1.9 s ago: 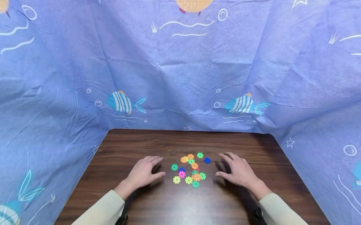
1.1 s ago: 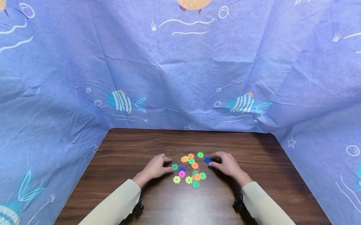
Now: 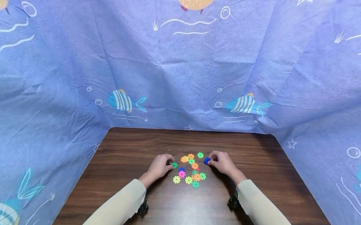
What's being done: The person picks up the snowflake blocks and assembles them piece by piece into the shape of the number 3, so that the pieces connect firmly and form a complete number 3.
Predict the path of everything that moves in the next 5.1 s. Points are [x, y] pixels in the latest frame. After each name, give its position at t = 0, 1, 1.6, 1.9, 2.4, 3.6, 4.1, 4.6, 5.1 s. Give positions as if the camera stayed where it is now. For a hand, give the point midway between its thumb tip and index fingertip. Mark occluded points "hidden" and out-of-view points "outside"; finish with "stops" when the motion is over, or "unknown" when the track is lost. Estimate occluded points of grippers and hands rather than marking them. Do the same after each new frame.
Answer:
dark green snowflake block: [174, 166] [183, 154] [187, 157] [187, 158] [187, 151] [182, 147] [184, 149] [185, 150] [186, 151]
blue snowflake block: [208, 161] [189, 153] [191, 157] [191, 159] [191, 149] [187, 147] [189, 149] [189, 150] [190, 152]
light green snowflake block: [200, 155] [200, 155] [200, 155] [200, 155] [200, 155] [197, 146] [196, 148] [195, 151] [194, 152]
left hand: [174, 166] [182, 156] [186, 158] [187, 160] [187, 153] [182, 149] [184, 151] [185, 151] [187, 153]
right hand: [209, 162] [190, 155] [190, 157] [191, 159] [202, 157] [199, 146] [199, 149] [198, 150] [196, 151]

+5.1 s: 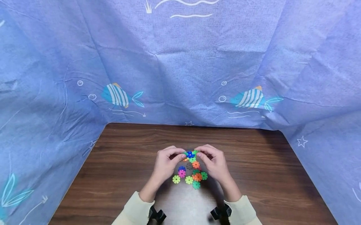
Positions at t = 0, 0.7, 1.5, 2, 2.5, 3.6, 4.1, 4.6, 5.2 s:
dark green snowflake block: [186, 154] [173, 162] [172, 159] [176, 165] [176, 167] [171, 163] [169, 159] [171, 162] [171, 164]
blue snowflake block: [190, 154] [176, 158] [173, 153] [179, 159] [179, 161] [174, 157] [170, 154] [171, 156] [172, 158]
light green snowflake block: [195, 153] [181, 151] [174, 146] [181, 152] [182, 154] [176, 151] [171, 147] [173, 150] [176, 154]
orange snowflake block: [192, 156] [192, 156] [193, 153] [191, 148] [189, 152] [182, 148] [175, 144] [177, 147] [181, 150]
orange snowflake block: [185, 160] [185, 160] [185, 160] [185, 160] [185, 160] [185, 160] [184, 158] [187, 153] [190, 149]
left hand: [187, 155] [180, 153] [172, 149] [180, 153] [182, 155] [176, 149] [171, 147] [173, 150] [176, 150]
right hand: [197, 152] [187, 152] [192, 153] [194, 148] [191, 154] [191, 154] [183, 158] [186, 155] [192, 148]

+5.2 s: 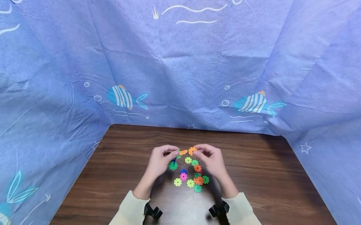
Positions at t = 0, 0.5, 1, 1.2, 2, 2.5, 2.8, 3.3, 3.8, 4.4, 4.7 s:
dark green snowflake block: [173, 166] [174, 168] [175, 169] [177, 171] [173, 166] [177, 168] [179, 171] [182, 179] [181, 183] [182, 182] [185, 175]
blue snowflake block: [175, 160] [177, 163] [175, 164] [180, 168] [171, 162] [174, 164] [175, 167] [179, 173] [179, 176] [180, 176] [182, 173]
light green snowflake block: [178, 156] [180, 158] [179, 160] [177, 160] [169, 157] [171, 159] [173, 161] [176, 166] stops
orange snowflake block: [183, 153] [186, 155] [185, 156] [186, 158] [171, 152] [172, 153] [174, 155] [179, 160] [181, 163] [183, 163] [180, 162]
orange snowflake block: [192, 151] [193, 152] [191, 154] [191, 154] [173, 146] [173, 147] [176, 149] [182, 153] [184, 157] [185, 158] [181, 156]
yellow snowflake block: [188, 160] [188, 160] [188, 160] [188, 160] [188, 160] [188, 161] [189, 154] [191, 152] [190, 155] [190, 157] [188, 153]
left hand: [179, 152] [181, 154] [181, 155] [184, 159] [171, 148] [171, 148] [175, 149] [181, 153] [183, 157] [185, 158] [182, 156]
right hand: [195, 151] [195, 152] [192, 154] [192, 155] [189, 156] [188, 162] [188, 154] [194, 152] [191, 156] [191, 158] [196, 153]

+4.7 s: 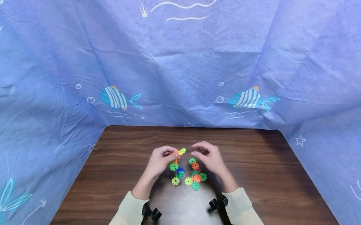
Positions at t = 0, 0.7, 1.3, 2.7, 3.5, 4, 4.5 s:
dark green snowflake block: [181, 174] [180, 168] [180, 169] [176, 176] [187, 181] [184, 173] [184, 169]
blue snowflake block: [178, 171] [175, 166] [175, 166] [174, 171] [182, 178] [179, 172] [178, 169]
light green snowflake block: [174, 166] [171, 162] [170, 162] [171, 165] [176, 174] [173, 169] [172, 166]
orange snowflake block: [175, 161] [171, 156] [171, 156] [174, 159] [177, 169] [171, 165] [170, 162]
orange snowflake block: [177, 155] [170, 150] [171, 150] [177, 154] [178, 163] [170, 160] [168, 157]
yellow snowflake block: [182, 151] [173, 145] [173, 145] [181, 152] [182, 159] [172, 156] [169, 152]
orange snowflake block: [195, 166] [195, 166] [194, 163] [189, 149] [186, 154] [175, 149] [172, 146]
left hand: [178, 155] [170, 149] [170, 150] [176, 152] [182, 157] [174, 151] [170, 148]
right hand: [191, 152] [193, 162] [191, 162] [190, 150] [188, 153] [192, 151] [191, 159]

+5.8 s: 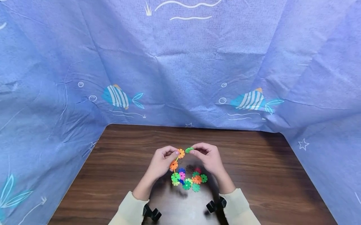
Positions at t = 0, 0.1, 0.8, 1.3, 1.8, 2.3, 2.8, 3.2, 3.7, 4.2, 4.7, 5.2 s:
dark green snowflake block: [187, 184] [188, 184] [190, 186] [190, 185] [171, 175] [168, 172] [172, 174] [183, 177] [183, 178] stops
blue snowflake block: [182, 182] [182, 182] [184, 183] [184, 183] [167, 172] [163, 170] [167, 171] [177, 175] [178, 176] stops
light green snowflake block: [175, 178] [176, 178] [178, 179] [178, 180] [161, 169] [158, 167] [161, 169] [171, 172] [172, 173] stops
orange snowflake block: [174, 171] [175, 171] [176, 173] [177, 174] [161, 165] [157, 163] [160, 164] [169, 167] [169, 168] [170, 170] stops
orange snowflake block: [174, 166] [174, 166] [175, 166] [176, 168] [160, 159] [157, 158] [159, 158] [166, 161] [168, 163] [169, 164] [169, 164] [169, 167]
yellow snowflake block: [177, 159] [178, 159] [178, 160] [178, 161] [163, 155] [160, 154] [162, 153] [169, 156] [172, 158] [172, 159] [172, 159] [171, 162]
orange snowflake block: [180, 153] [181, 153] [181, 154] [181, 156] [166, 149] [163, 148] [165, 148] [172, 150] [175, 153] [175, 153] [175, 153] [174, 159]
light green snowflake block: [189, 150] [188, 151] [188, 152] [187, 155] [173, 148] [168, 147] [170, 146] [177, 147] [180, 151] [181, 150] [181, 151] [179, 155]
brown snowflake block: hidden hidden hidden hidden [180, 163] [180, 161] [180, 158] [186, 147] [189, 147] [187, 147] [184, 148] [181, 151]
left hand: [180, 154] [180, 154] [180, 155] [181, 157] [167, 149] [162, 148] [163, 148] [171, 150] [174, 154] [175, 154] stops
right hand: [191, 151] [190, 153] [189, 154] [187, 156] [185, 154] [178, 162] [180, 158] [187, 147] [189, 147] [189, 147] [188, 148] [185, 152]

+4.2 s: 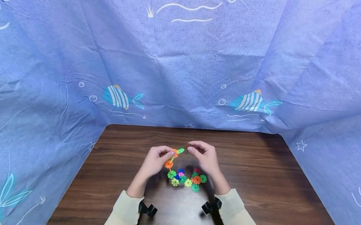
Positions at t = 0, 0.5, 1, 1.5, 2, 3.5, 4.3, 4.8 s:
dark green snowflake block: [183, 180] [184, 179] [183, 180] [177, 176] [174, 171] [183, 171] [187, 175] [182, 174]
blue snowflake block: [178, 178] [179, 178] [178, 179] [172, 176] [168, 171] [177, 172] [181, 174] [177, 174]
light green snowflake block: [171, 175] [173, 175] [172, 176] [166, 174] [162, 169] [171, 171] [176, 173] [171, 172]
orange snowflake block: [170, 170] [171, 170] [170, 172] [162, 171] [159, 167] [169, 169] [172, 171] [167, 170]
orange snowflake block: [169, 164] [169, 164] [169, 167] [160, 166] [156, 163] [165, 165] [170, 167] [164, 165]
yellow snowflake block: [172, 159] [172, 159] [171, 162] [161, 161] [156, 158] [165, 161] hidden hidden
orange snowflake block: [175, 153] [175, 153] [174, 159] [163, 157] [158, 154] [167, 158] stops
light green snowflake block: [180, 151] [181, 151] [179, 155] [167, 153] [160, 151] [170, 155] hidden hidden
brown snowflake block: [187, 148] [184, 148] [181, 151] [169, 149] [162, 145] [174, 150] [177, 151] [172, 149]
gray snowflake block: [189, 169] [189, 169] [189, 169] [189, 169] [188, 168] [181, 149] [182, 152] [178, 148]
left hand: [175, 154] [175, 154] [177, 154] [169, 150] [162, 146] [172, 150] [176, 150] [171, 147]
right hand: [189, 147] [187, 148] [185, 152] [186, 157] [188, 169] [182, 149] [182, 151] [193, 151]

